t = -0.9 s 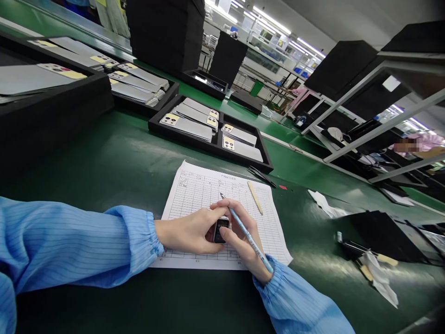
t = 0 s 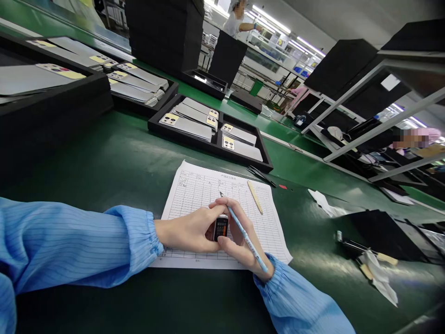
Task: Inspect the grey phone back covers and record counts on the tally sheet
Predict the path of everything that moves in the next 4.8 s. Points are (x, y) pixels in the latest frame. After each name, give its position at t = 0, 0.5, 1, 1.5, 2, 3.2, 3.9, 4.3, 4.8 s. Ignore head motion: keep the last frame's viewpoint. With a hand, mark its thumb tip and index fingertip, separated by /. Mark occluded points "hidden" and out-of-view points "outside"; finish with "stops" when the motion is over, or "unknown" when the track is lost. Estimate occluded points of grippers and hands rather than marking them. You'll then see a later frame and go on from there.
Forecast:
smartwatch with calculator screen: (220, 228) (220, 229) (221, 229) (221, 229) (220, 229) (221, 229) (221, 232) (221, 238) (221, 235)
light blue pen: (244, 233) (247, 230) (247, 230) (247, 230) (248, 230) (248, 230) (295, 270) (281, 265) (284, 272)
left hand: (224, 244)/(228, 230) (226, 246)/(231, 229) (228, 246)/(230, 230) (226, 245)/(230, 230) (225, 247)/(231, 230) (227, 247)/(233, 229) (230, 253)/(231, 232) (228, 260)/(230, 238) (228, 257)/(231, 236)
right hand: (219, 241)/(220, 204) (226, 241)/(221, 203) (224, 240)/(220, 204) (225, 240)/(221, 204) (226, 242)/(221, 204) (226, 240)/(221, 204) (268, 242)/(258, 264) (244, 240)/(257, 268) (245, 244)/(257, 271)

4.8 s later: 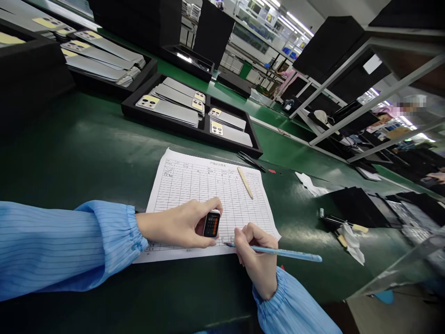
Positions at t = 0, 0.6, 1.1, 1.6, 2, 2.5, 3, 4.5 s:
light blue pen: (273, 251) (272, 253) (273, 253) (275, 254) (276, 255) (279, 254) (283, 251) (256, 259)
right hand: (236, 229)/(248, 253) (234, 232)/(249, 254) (234, 232)/(251, 254) (235, 232)/(253, 254) (237, 232)/(254, 253) (240, 231)/(256, 253) (246, 227)/(260, 252) (246, 239)/(238, 230)

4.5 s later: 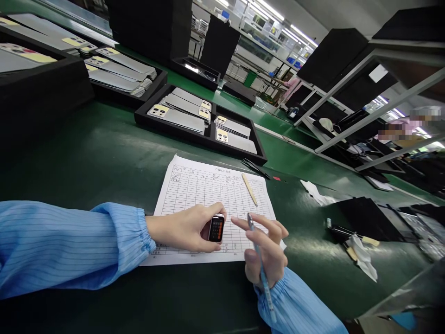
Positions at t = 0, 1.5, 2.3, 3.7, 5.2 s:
light blue pen: (261, 266) (257, 276) (261, 271) (253, 274) (259, 273)
right hand: (250, 246)/(243, 236) (245, 258)/(230, 253) (251, 248)/(236, 245) (240, 250)/(226, 249) (248, 248)/(234, 247)

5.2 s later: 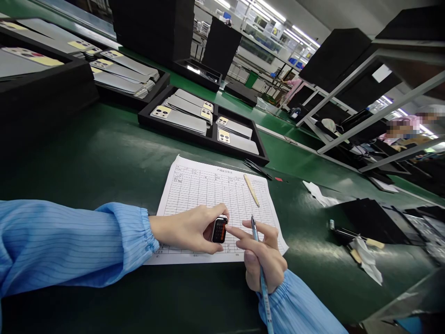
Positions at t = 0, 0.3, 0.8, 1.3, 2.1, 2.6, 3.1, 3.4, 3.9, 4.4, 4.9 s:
light blue pen: (261, 274) (259, 274) (261, 274) (263, 271) (255, 281) (252, 280) (260, 278) stops
right hand: (251, 249)/(237, 248) (248, 247)/(235, 247) (250, 248)/(237, 248) (252, 244)/(239, 245) (244, 259)/(229, 257) (239, 256)/(227, 257) (248, 253)/(235, 253) stops

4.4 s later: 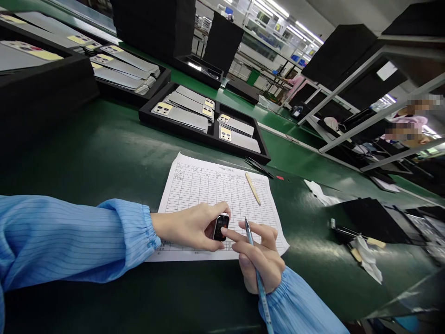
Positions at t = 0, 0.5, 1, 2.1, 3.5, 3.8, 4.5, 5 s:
light blue pen: (258, 276) (259, 276) (257, 276) (262, 279) (293, 271) (297, 261) (291, 264) (292, 265)
right hand: (246, 251)/(232, 252) (246, 249)/(233, 251) (244, 249)/(231, 251) (250, 259)/(235, 259) (287, 246)/(270, 223) (260, 234)/(263, 252) (251, 238)/(269, 259) (251, 240)/(270, 261)

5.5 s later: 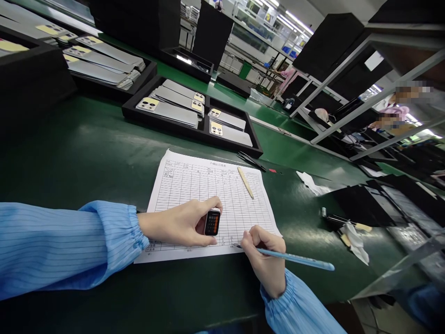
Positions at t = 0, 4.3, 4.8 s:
smartwatch with calculator screen: (212, 222) (217, 204) (217, 208)
light blue pen: (286, 256) (254, 212) (252, 213)
right hand: (245, 234)/(264, 254) (224, 208)/(236, 194) (222, 210)/(234, 196)

